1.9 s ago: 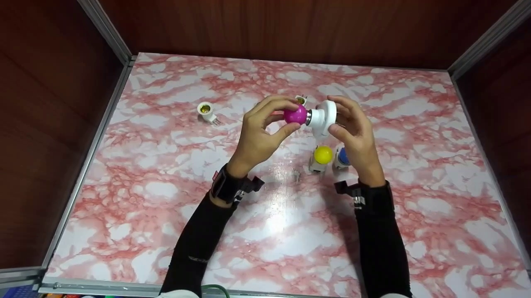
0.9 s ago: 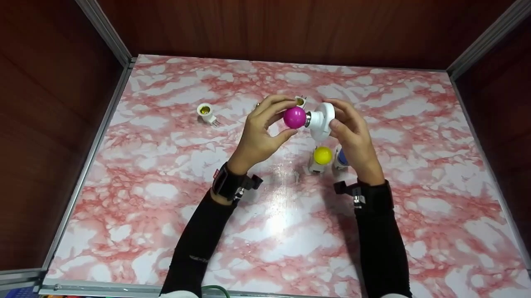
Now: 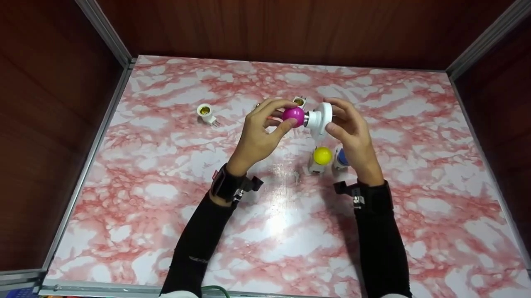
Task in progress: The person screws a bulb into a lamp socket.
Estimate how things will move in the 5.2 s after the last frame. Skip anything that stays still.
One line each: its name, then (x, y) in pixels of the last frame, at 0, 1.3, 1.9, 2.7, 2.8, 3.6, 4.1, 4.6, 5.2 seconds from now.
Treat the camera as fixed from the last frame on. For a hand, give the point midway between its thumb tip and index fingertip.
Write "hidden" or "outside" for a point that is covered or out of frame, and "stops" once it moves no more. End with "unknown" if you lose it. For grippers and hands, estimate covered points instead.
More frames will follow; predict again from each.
left hand: (301, 110) (304, 116) (304, 115) (301, 113) (301, 113) (303, 118) (305, 121) (303, 112) (301, 113)

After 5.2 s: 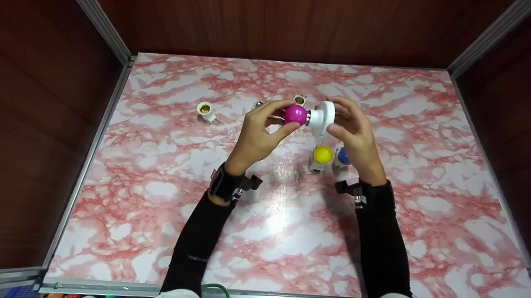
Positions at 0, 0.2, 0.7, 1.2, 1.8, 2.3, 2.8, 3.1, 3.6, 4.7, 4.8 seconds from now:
white lamp socket with wide round base: (324, 119) (323, 119) (322, 121) (323, 122) (324, 122) (321, 122) (320, 124) (319, 125) (314, 129) (292, 142) (291, 142)
right hand: (332, 108) (331, 108) (330, 107) (331, 106) (332, 106) (329, 105) (328, 108) (328, 111) (324, 117) (304, 141) (303, 142)

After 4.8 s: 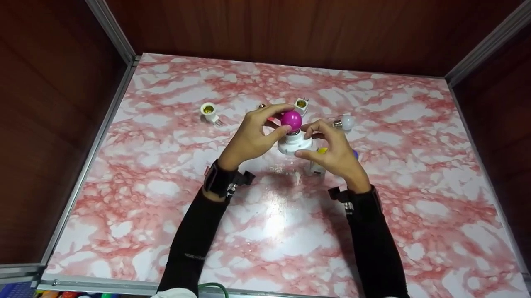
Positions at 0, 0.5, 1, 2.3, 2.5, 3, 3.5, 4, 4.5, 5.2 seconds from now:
magenta light bulb: (291, 121) (285, 126) (269, 144) (279, 157) stops
white lamp socket with wide round base: (295, 143) (287, 147) (273, 163) (275, 168) stops
white flared plug-in socket with switch: (210, 113) (210, 113) (210, 113) (210, 113) (210, 113) (213, 116) (215, 117) (216, 119) (226, 111) (253, 108)
white light bulb: (346, 123) (346, 123) (346, 123) (346, 123) (346, 123) (346, 122) (346, 120) (346, 121) (358, 107) (353, 105)
left hand: (297, 115) (279, 114) (250, 115) (244, 123) (241, 119) (224, 108) (219, 111) (221, 112) (234, 105) (256, 106)
right hand: (306, 143) (297, 148) (281, 161) (286, 158) (291, 151) (324, 119) (349, 118) (349, 119) (360, 104) (356, 100)

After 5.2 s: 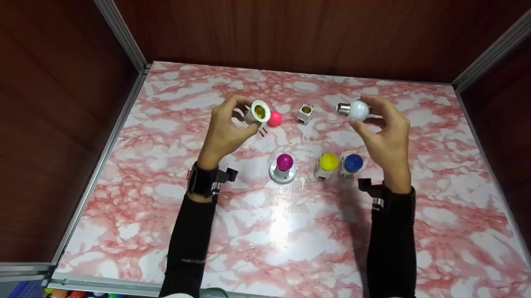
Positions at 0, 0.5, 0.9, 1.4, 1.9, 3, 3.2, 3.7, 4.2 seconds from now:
white flared plug-in socket with switch: (258, 113) (274, 120) (281, 125) (285, 124) (288, 123) stops
white light bulb: (357, 110) (321, 121) (311, 124) stops
left hand: (261, 111) (281, 119) (291, 124) (295, 123) stops
right hand: (359, 106) (325, 121) (314, 126) (313, 125) (313, 125) (313, 123) (314, 122) (315, 121) (312, 124)

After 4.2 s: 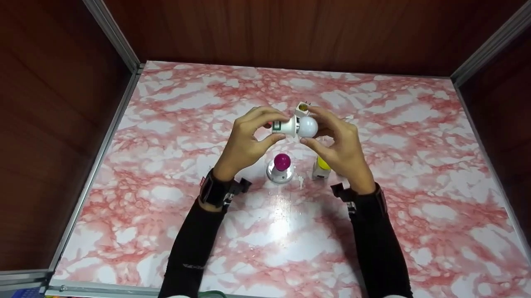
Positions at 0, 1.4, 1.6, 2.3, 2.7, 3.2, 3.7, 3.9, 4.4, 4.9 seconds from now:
right hand: (309, 123) (311, 123) (312, 123) (313, 121) (316, 121) (319, 118) (317, 124) stops

